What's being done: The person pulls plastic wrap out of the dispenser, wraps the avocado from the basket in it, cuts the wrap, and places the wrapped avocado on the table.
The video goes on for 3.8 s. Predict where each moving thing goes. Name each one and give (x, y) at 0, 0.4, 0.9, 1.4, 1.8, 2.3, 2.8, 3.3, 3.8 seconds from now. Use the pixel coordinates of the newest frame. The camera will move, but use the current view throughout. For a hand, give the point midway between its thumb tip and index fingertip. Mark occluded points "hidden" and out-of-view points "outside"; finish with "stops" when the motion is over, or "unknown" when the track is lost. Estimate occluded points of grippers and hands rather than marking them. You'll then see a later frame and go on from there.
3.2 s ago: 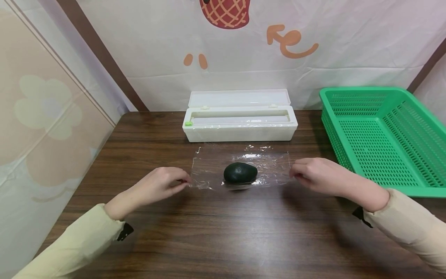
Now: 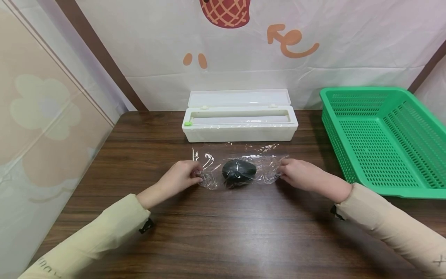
left hand: (193, 176) (193, 181) (189, 176) (207, 170) (221, 171) (227, 171) (228, 173) (228, 178) (226, 177)
right hand: (272, 176) (271, 178) (272, 171) (254, 168) (239, 169) (234, 169) (234, 172) (234, 178) (234, 171)

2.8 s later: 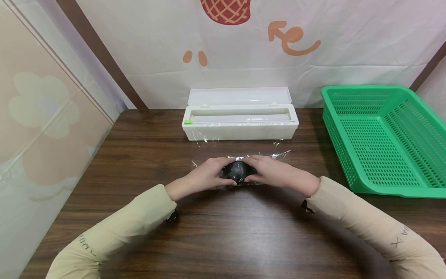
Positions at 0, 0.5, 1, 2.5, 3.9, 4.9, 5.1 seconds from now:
dark green avocado: (239, 171) (239, 177) (239, 177) (237, 175) (237, 164) (238, 159) (238, 159)
left hand: (228, 172) (228, 176) (226, 176) (225, 174) (225, 165) (224, 157) (224, 156)
right hand: (234, 171) (234, 176) (234, 170) (231, 174) (229, 163) (232, 154) (232, 153)

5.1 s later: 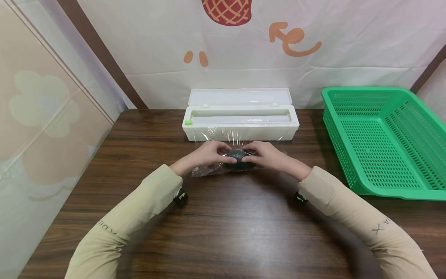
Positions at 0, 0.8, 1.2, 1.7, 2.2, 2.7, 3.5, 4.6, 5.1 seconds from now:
dark green avocado: (238, 160) (238, 161) (238, 162) (238, 162) (239, 166) (240, 179) stops
clear plastic wrap sheet: (240, 153) (240, 153) (239, 153) (240, 154) (239, 158) (239, 165) stops
left hand: (225, 156) (225, 156) (225, 158) (225, 157) (225, 157) (224, 157) (226, 159) (209, 144) (198, 132)
right hand: (233, 154) (232, 157) (232, 158) (232, 157) (231, 156) (231, 156) (230, 157) (222, 139) (216, 131)

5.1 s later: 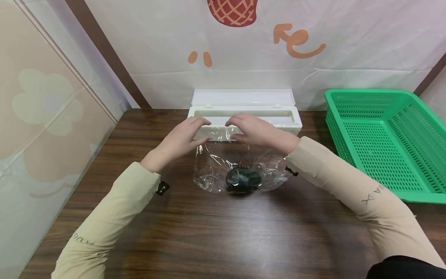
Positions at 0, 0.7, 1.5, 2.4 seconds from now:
left hand: (201, 131) (190, 121) (185, 116) unknown
right hand: (220, 131) (210, 123) (197, 112) unknown

